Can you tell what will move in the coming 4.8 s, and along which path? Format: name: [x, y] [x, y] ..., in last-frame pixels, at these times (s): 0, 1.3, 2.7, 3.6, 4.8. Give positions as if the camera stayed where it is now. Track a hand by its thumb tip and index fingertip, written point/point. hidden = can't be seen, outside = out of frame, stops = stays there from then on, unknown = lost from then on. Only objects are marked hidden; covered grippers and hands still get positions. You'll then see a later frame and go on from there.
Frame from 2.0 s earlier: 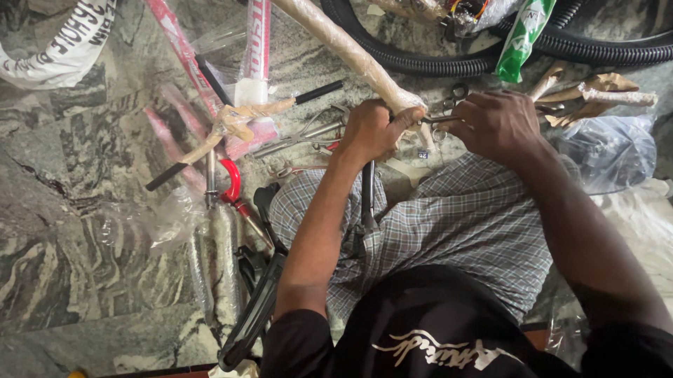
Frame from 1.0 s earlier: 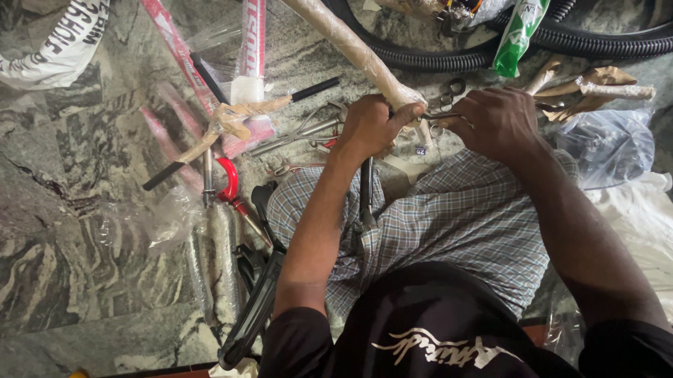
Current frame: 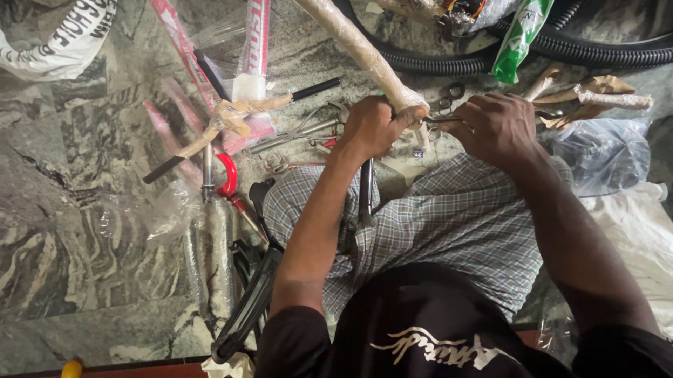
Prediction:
paper-wrapped handlebar with black stem: [403, 99] [405, 95] [403, 93] [403, 90] [389, 87]
long metal wrench: [475, 119] [488, 113] [482, 111] [484, 108] [474, 108]
left hand: [423, 111]/[389, 133] [424, 107]/[398, 119] [425, 106]/[397, 115] [423, 101]/[398, 106] [412, 102]/[392, 107]
right hand: [446, 124]/[462, 121] [449, 125]/[455, 116] [444, 125]/[458, 116] [449, 115]/[469, 114] [443, 114]/[448, 104]

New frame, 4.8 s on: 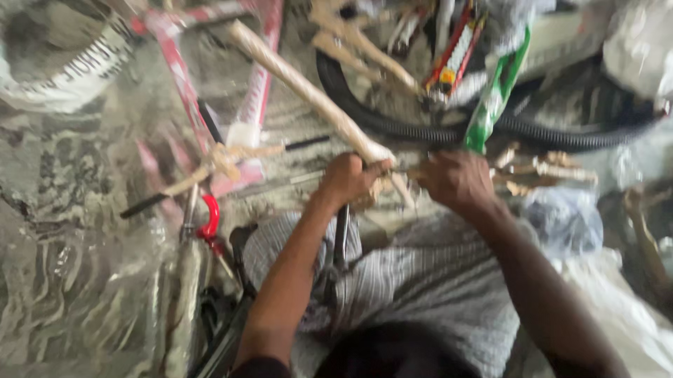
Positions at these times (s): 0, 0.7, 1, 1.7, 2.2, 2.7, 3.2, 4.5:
right hand: [416, 177]/[420, 169] [420, 178]/[419, 171] [417, 173]/[423, 169] [417, 174]/[430, 174] [416, 171]/[430, 172] [420, 175]/[429, 174] [422, 176]/[433, 172] [436, 174]/[449, 176]

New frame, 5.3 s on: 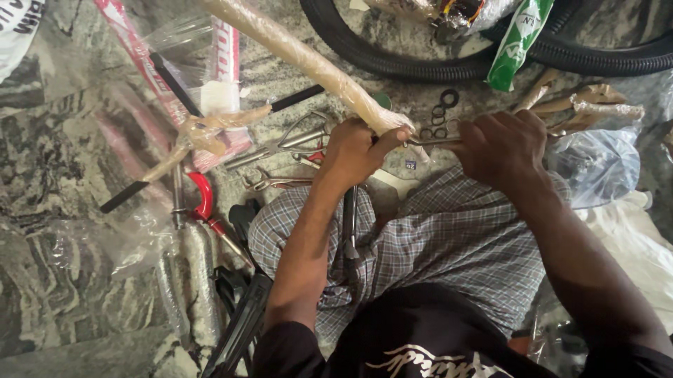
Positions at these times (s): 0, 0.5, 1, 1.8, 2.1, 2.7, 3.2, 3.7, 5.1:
paper-wrapped handlebar with black stem: [386, 122] [390, 122] [391, 120] [378, 115] [381, 123] [388, 130] [388, 124] [388, 121] [377, 134]
long metal wrench: [473, 139] [479, 140] [480, 137] [473, 132] [474, 142] [487, 146] [483, 141] [482, 143] [468, 160]
left hand: [407, 134]/[398, 130] [412, 136]/[400, 135] [414, 134]/[402, 130] [395, 129]/[390, 127] [402, 139]/[397, 133] [413, 147]/[401, 138] [411, 138]/[400, 131] [409, 134]/[401, 132] [397, 150]/[392, 145]
right hand: [447, 137]/[467, 132] [445, 141]/[468, 132] [447, 139]/[471, 133] [467, 139]/[488, 125] [468, 147]/[484, 133] [473, 150]/[496, 137] [476, 139]/[499, 138] [473, 150]/[488, 139] [484, 156]/[468, 156]

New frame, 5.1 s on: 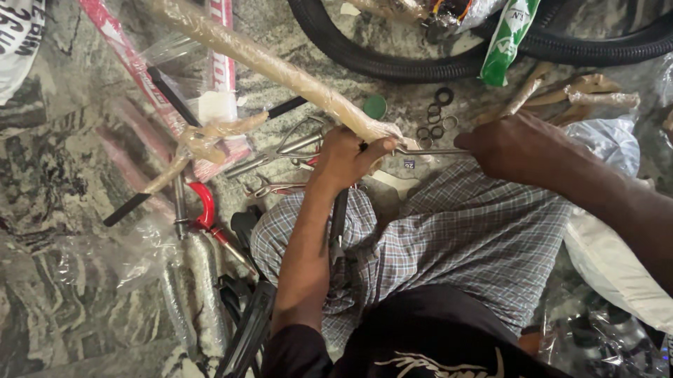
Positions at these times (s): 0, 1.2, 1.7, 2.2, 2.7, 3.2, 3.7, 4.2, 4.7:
paper-wrapped handlebar with black stem: [371, 129] [372, 125] [361, 129] stops
long metal wrench: [465, 151] [464, 145] [451, 156] [438, 145] [443, 144] [446, 151] [435, 154] [445, 147] [447, 141]
left hand: [392, 144]/[387, 140] [396, 139]/[390, 129] [382, 142]/[379, 133] [371, 133]/[371, 126] [373, 133]/[371, 127] [381, 135]/[380, 130] [371, 131]/[371, 125] [379, 137]/[375, 129] [379, 133]/[375, 128]
right hand: [481, 147]/[465, 148] [427, 141]/[444, 138] [461, 150]/[450, 154] [433, 145]/[430, 134] [441, 136]/[431, 144] [448, 151]/[434, 147] [427, 148]/[421, 142] [436, 145]/[438, 155] [456, 144]/[450, 139]

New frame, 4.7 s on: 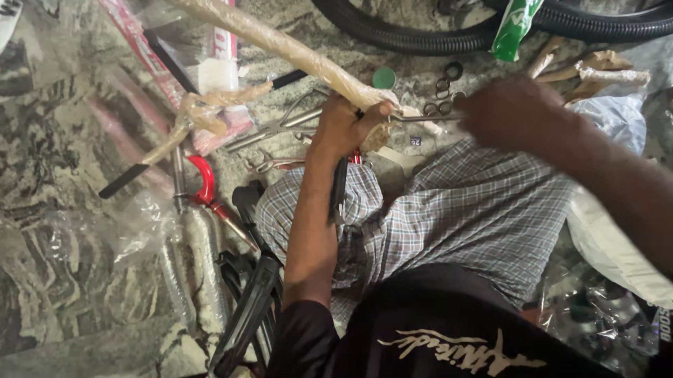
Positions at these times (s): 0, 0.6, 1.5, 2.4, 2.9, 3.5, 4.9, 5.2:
paper-wrapped handlebar with black stem: [368, 99] [366, 99] [365, 98] [361, 104] [356, 99] [353, 106] [358, 94] [357, 95]
long metal wrench: [459, 118] [455, 125] [452, 119] [440, 130] [440, 122] [438, 131] [442, 118] [440, 113]
left hand: [391, 106]/[384, 101] [387, 113]/[382, 105] [384, 105]/[380, 100] [376, 115]/[376, 110] [374, 108]/[373, 103] [372, 115]/[370, 110] [375, 100]/[375, 100] [376, 105]/[375, 101]
right hand: [467, 121]/[461, 115] [461, 126]/[457, 129] [442, 121]/[450, 117] [443, 133]/[436, 129] [449, 119]/[440, 130] [443, 137]/[433, 129] [457, 109]/[445, 119] [452, 109]/[446, 115]

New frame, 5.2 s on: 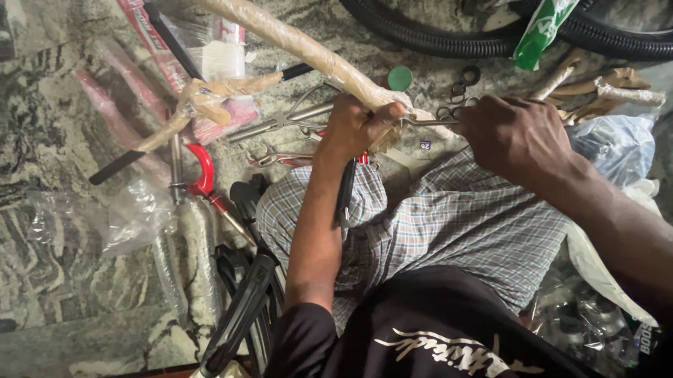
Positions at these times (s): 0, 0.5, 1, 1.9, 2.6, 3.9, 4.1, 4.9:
paper-wrapped handlebar with black stem: [380, 98] [377, 99] [372, 92] [415, 116] [425, 128] [411, 129] [413, 129] [350, 130]
long metal wrench: [466, 124] [465, 125] [459, 117] hidden [424, 156] stops
left hand: [400, 111]/[396, 104] [396, 112]/[394, 105] [389, 104]/[388, 99] [388, 92]/[410, 101] [306, 107]/[335, 88] [304, 98]/[314, 92] [302, 99]/[316, 91] [246, 106]/[262, 93]
right hand: [478, 120]/[470, 125] [474, 126]/[463, 127] [465, 119]/[455, 116] [532, 158]/[476, 174] [406, 186]/[404, 175] [408, 129]/[402, 136] [409, 134]/[404, 131] [405, 128]/[407, 107]

